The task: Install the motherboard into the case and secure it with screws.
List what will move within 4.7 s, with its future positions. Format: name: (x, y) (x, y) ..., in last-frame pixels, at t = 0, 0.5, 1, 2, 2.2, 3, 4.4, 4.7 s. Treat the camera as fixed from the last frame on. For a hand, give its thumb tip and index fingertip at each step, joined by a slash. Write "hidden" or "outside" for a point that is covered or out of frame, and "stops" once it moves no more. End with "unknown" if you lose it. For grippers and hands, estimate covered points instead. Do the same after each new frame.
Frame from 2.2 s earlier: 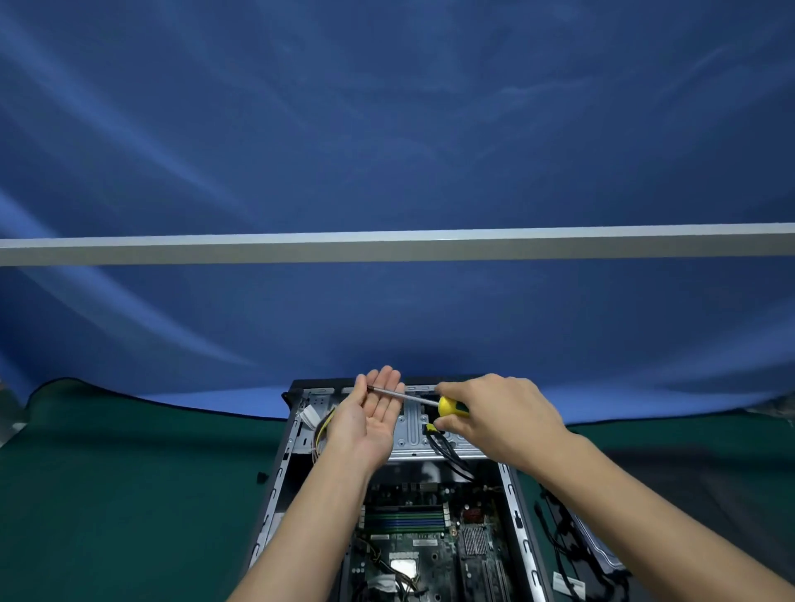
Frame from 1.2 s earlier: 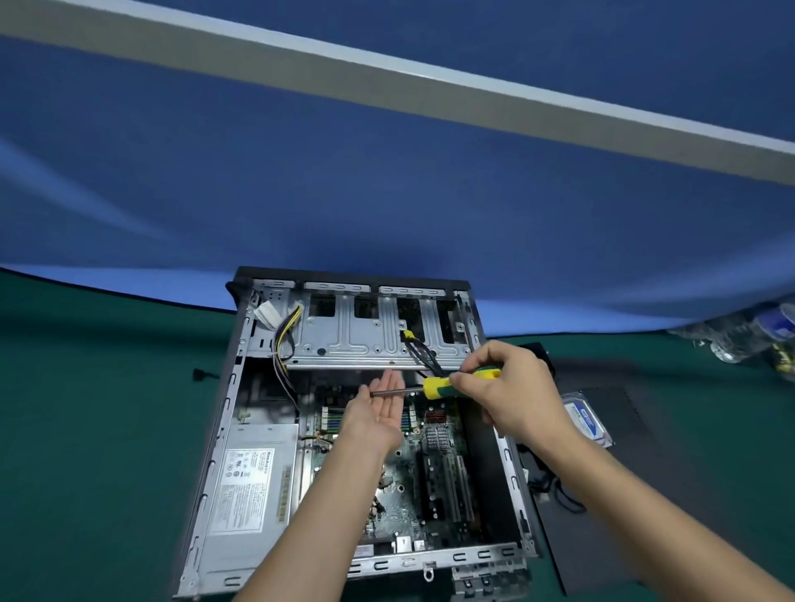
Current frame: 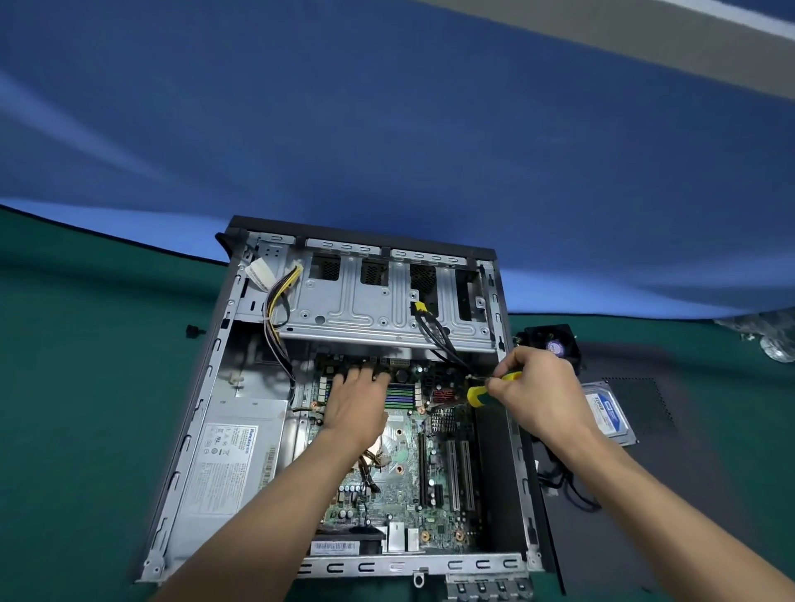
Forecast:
yellow and green screwdriver: (478, 395) (473, 396) (466, 395) (445, 387) (452, 387) (448, 390) (444, 387) (442, 389)
right hand: (489, 381)/(495, 383) (483, 379)/(489, 380) (474, 379)/(481, 379) (439, 345)/(461, 346) (451, 337)/(484, 343) (443, 354)/(472, 350) (441, 359)/(459, 343) (444, 353)/(457, 347)

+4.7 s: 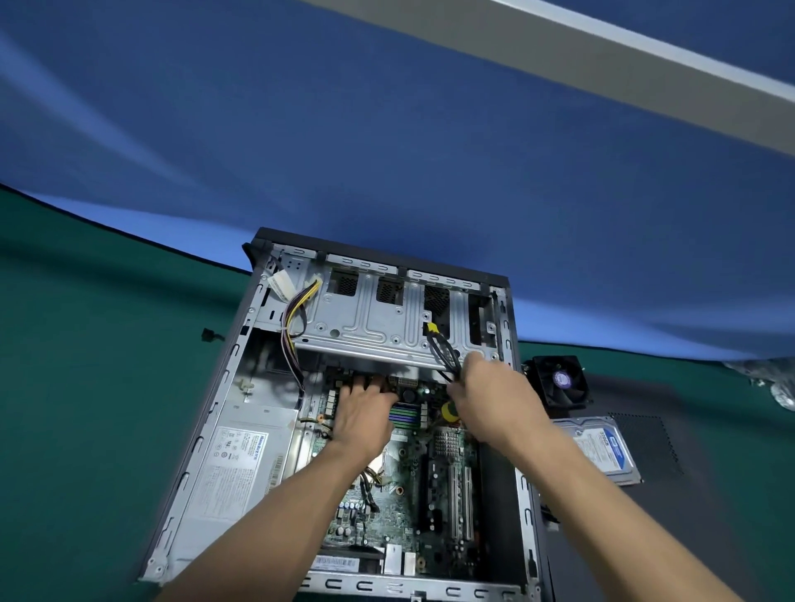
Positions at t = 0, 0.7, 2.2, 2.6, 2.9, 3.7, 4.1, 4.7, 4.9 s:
yellow and green screwdriver: (450, 411) (458, 419) (463, 421) (461, 423) (459, 419) (467, 435) (541, 405) (529, 441) (518, 433)
left hand: (386, 416)/(395, 386) (387, 417)/(396, 385) (385, 416)/(393, 386) (383, 415)/(393, 387) (382, 415)/(393, 386) (381, 416)/(394, 385) (387, 423)/(392, 387) (421, 458)/(414, 417) (417, 459)/(411, 422)
right hand: (454, 376)/(466, 371) (464, 388)/(478, 374) (468, 395)/(483, 387) (463, 404)/(483, 370) (462, 396)/(475, 385) (491, 429)/(486, 419) (518, 407)/(532, 423) (513, 441)/(511, 452) (503, 434)/(502, 442)

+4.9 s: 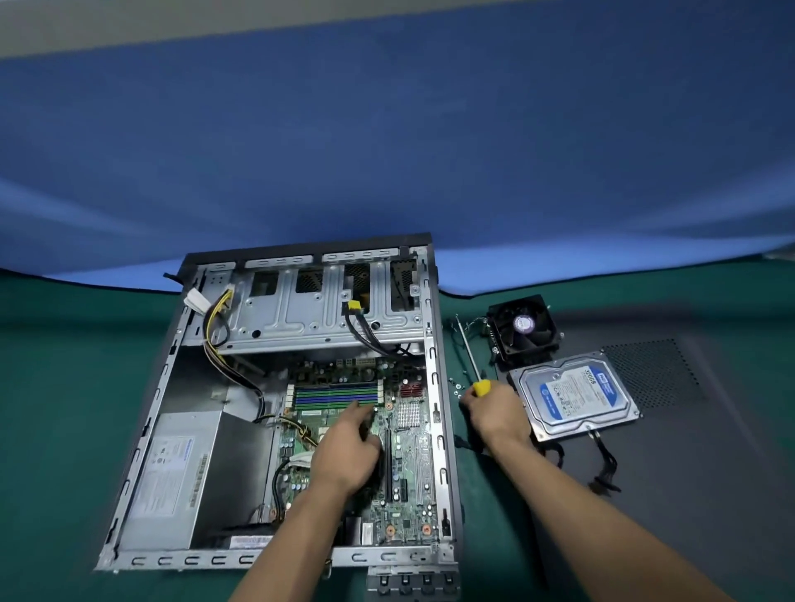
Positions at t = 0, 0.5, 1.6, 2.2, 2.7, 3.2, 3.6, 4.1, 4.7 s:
yellow and green screwdriver: (482, 389) (475, 393) (472, 389) (499, 358) (459, 350) (423, 380) (411, 385) (403, 381) (351, 389)
small metal screw: hidden hidden hidden (449, 364) (383, 352) (320, 340) (302, 358) (305, 374) (292, 392)
left hand: (373, 433)/(369, 399) (369, 426)/(369, 406) (366, 425)/(374, 418) (438, 327)/(442, 373) (406, 326)/(397, 372) (307, 330)/(324, 333) (306, 338)/(323, 338) (309, 355)/(326, 358) (306, 371)/(321, 374)
right hand: (466, 393)/(467, 401) (460, 397)/(467, 404) (460, 393)/(464, 406) (454, 358)/(452, 370) (442, 356)/(444, 366) (409, 385)/(404, 343) (395, 388)/(388, 347) (388, 385)/(400, 393) (375, 388)/(370, 357)

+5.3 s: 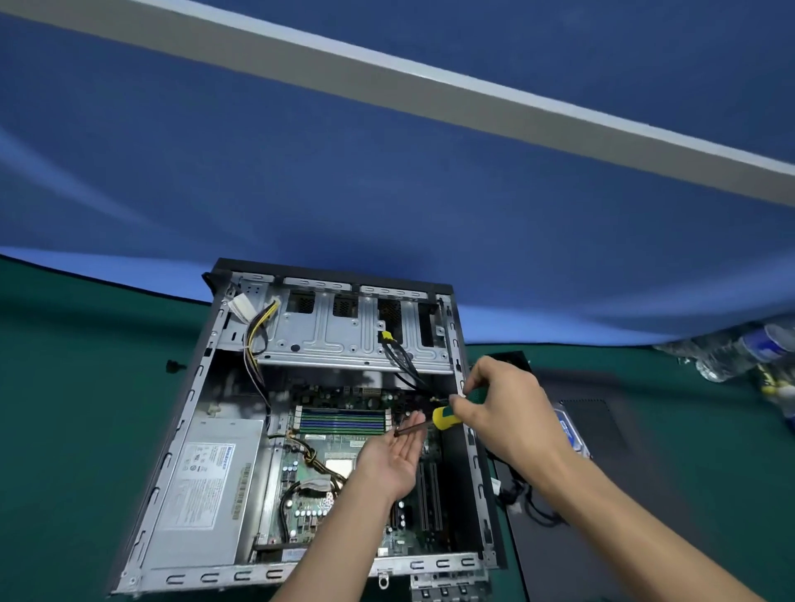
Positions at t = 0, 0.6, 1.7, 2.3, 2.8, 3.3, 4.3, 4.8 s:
left hand: (395, 428)/(419, 423) (385, 425)/(401, 445) (366, 435)/(378, 440) (368, 437)/(373, 439) (368, 439)/(372, 444) (370, 441)/(375, 447) (373, 439)/(374, 448) (371, 440)/(370, 452)
right hand: (448, 394)/(468, 392) (456, 383)/(468, 387) (436, 385)/(447, 382) (434, 374)/(455, 376) (433, 370)/(450, 365) (444, 371)/(451, 356) (430, 383)/(447, 360) (435, 385)/(451, 373)

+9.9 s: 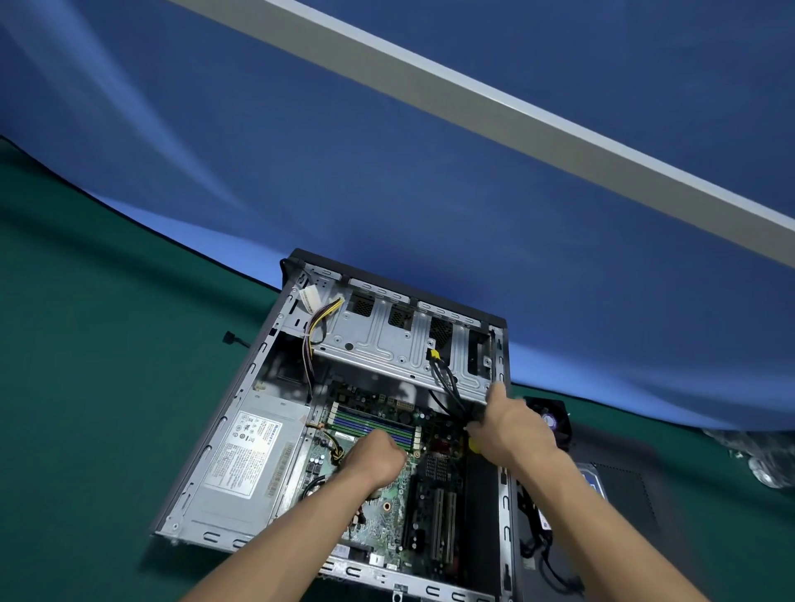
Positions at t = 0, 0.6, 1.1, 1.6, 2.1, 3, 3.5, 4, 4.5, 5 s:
yellow and green screwdriver: (475, 443) (469, 441) (471, 443) (487, 454) (503, 466) (521, 464) (495, 449) (494, 445) (554, 454) (610, 434)
left hand: (399, 452)/(398, 463) (399, 451)/(400, 460) (394, 455)/(390, 466) (384, 455)/(390, 467) (440, 464)/(446, 490) (510, 473)/(531, 488) (506, 470)/(522, 485) (508, 467)/(524, 485) (529, 447)/(531, 467) (563, 417)/(588, 451)
right hand: (481, 411)/(492, 400) (475, 423)/(482, 405) (488, 410)/(492, 400) (491, 435)/(487, 437) (528, 471)/(529, 438) (510, 466)/(510, 476) (495, 463)/(495, 467) (500, 461)/(497, 460) (526, 456)/(537, 468) (573, 429)/(579, 436)

